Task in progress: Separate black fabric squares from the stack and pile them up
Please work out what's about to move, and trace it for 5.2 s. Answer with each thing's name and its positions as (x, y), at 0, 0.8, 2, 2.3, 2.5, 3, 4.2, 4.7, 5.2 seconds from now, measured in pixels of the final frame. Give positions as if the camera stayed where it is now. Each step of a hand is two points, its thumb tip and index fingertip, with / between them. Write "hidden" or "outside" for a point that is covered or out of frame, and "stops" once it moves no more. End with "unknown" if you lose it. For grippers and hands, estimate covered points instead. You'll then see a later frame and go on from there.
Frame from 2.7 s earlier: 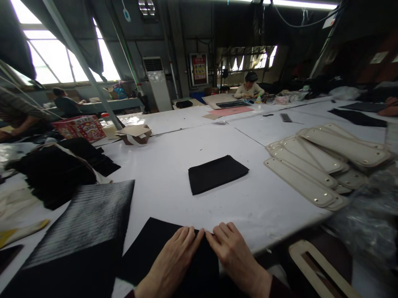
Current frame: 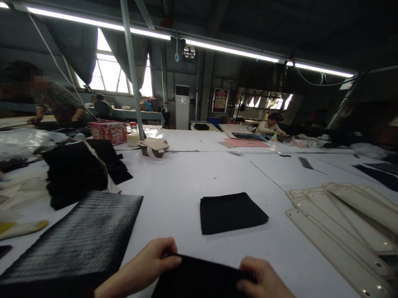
black fabric square: (199, 283) (230, 216) stops
black fabric square: (81, 248) (57, 280) outside outside outside outside outside outside outside
left hand: (181, 261)/(173, 263) outside/(93, 288) unknown
right hand: (245, 285)/(243, 285) (211, 241)/(208, 231) outside (126, 262)/(105, 292) (172, 257)/(165, 284) (168, 268)/(160, 267) (161, 282)/(147, 270) (158, 281)/(146, 271) (166, 278)/(154, 273)

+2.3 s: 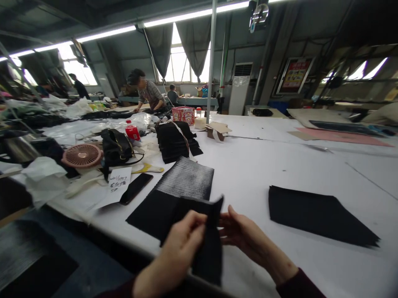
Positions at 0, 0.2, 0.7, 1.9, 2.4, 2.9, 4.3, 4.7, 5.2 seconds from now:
black fabric square: (196, 236) (265, 268) (257, 268) (233, 244) (234, 247) (244, 263) (260, 280) (266, 288) (271, 296)
left hand: (224, 237)/(228, 240) outside/(289, 284) (237, 242)/(242, 240) (229, 226)/(234, 218) (229, 227)/(231, 215) (232, 232)/(239, 222) (246, 249)/(261, 241) (256, 257)/(271, 250) (266, 266)/(283, 260)
right hand: (228, 207)/(215, 219) (262, 220)/(253, 236) (248, 227)/(240, 224) (242, 234)/(231, 220) (241, 231)/(231, 221) (247, 233)/(237, 225) (279, 262)/(267, 250) (290, 274)/(277, 262) (305, 288)/(291, 275)

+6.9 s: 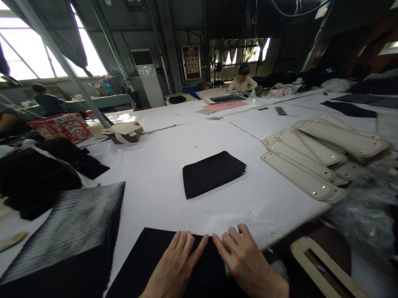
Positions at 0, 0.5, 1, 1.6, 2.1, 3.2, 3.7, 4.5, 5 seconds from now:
black fabric square: (171, 270) (172, 271) (177, 272) (168, 263) (213, 176) (214, 173) stops
black fabric square: (62, 254) (62, 254) (62, 254) (62, 254) (62, 254) (57, 264) (102, 263) (171, 261) (158, 269)
left hand: (187, 258)/(207, 236) (189, 258)/(205, 235) (156, 261)/(173, 233) (139, 248)/(141, 246) (185, 174)/(185, 173) outside unknown
right hand: (221, 249)/(212, 234) (223, 246)/(202, 230) (219, 256)/(201, 238) (204, 246)/(191, 230) (225, 156)/(221, 153) (74, 289)/outside (66, 293)/outside (146, 236)/(145, 235) (141, 246)/(130, 243)

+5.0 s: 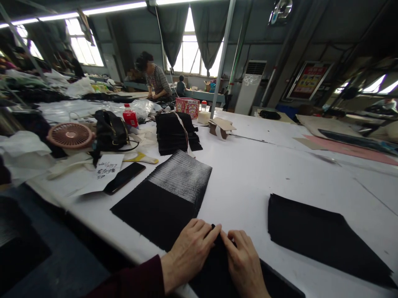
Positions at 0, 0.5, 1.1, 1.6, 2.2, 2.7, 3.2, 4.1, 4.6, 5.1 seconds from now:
black fabric square: (221, 272) (216, 262) (221, 265) (231, 276) (237, 282) (242, 273) outside outside outside outside
left hand: (213, 243)/(223, 230) (212, 240)/(219, 227) (213, 239)/(219, 224) (214, 243)/(224, 232) (219, 253)/(229, 236) (229, 256)/(233, 243) (228, 259)/(242, 245) (250, 277)/(266, 264) (258, 285)/(276, 275) (263, 292)/(282, 282)
right hand: (229, 243)/(220, 231) (229, 244)/(218, 228) (230, 244)/(219, 230) (236, 244)/(224, 233) (248, 256)/(234, 241) (254, 264)/(241, 251) (265, 271)/(249, 255) (285, 287)/(270, 275) outside/(284, 285) outside

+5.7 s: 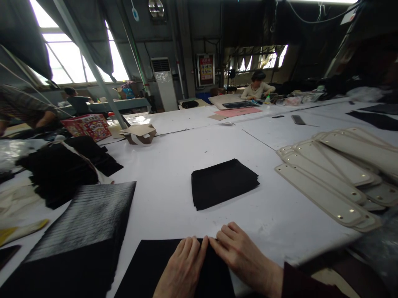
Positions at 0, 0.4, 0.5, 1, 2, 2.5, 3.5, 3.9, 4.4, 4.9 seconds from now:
black fabric square: (174, 273) (174, 271) (174, 271) (172, 277) (175, 262) (180, 242) (220, 184) (220, 183) (222, 180) (200, 186)
left hand: (192, 263)/(207, 239) (193, 261)/(208, 238) (194, 262)/(208, 239) (196, 262)/(208, 238) (139, 258)/(150, 248) (177, 231)/(178, 226) (200, 181)/(200, 175) (199, 180)/(201, 176) (201, 173)/(198, 165) (92, 270)/(89, 260)
right hand: (218, 245)/(211, 243) (223, 245)/(212, 239) (224, 245)/(213, 240) (227, 245)/(212, 241) (219, 247)/(209, 238) (233, 228)/(225, 208) (226, 170)/(222, 168) (227, 171)/(221, 167) (224, 165)/(221, 165) (191, 196)/(189, 195)

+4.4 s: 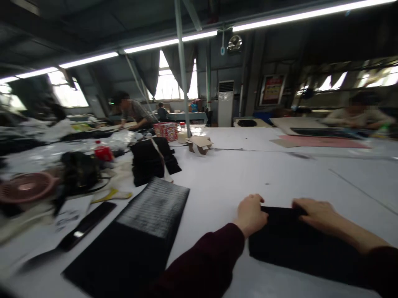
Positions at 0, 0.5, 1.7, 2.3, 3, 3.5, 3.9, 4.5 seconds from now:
black fabric square: (302, 242) (276, 240) stops
black fabric square: (138, 234) (136, 238) (39, 279) outside outside outside stops
left hand: (269, 216)/(264, 204) (149, 270)/(149, 256) (32, 265)/(58, 254) outside (183, 277)/(195, 256) (182, 272)/(193, 255) (181, 271)/(192, 255) (181, 267)/(189, 248)
right hand: (302, 218)/(296, 214) (249, 241)/(245, 237) (150, 253)/(146, 269) (212, 273)/(211, 267) (200, 273)/(190, 262) (198, 274)/(187, 258) (200, 276)/(190, 260) (198, 273)/(188, 259)

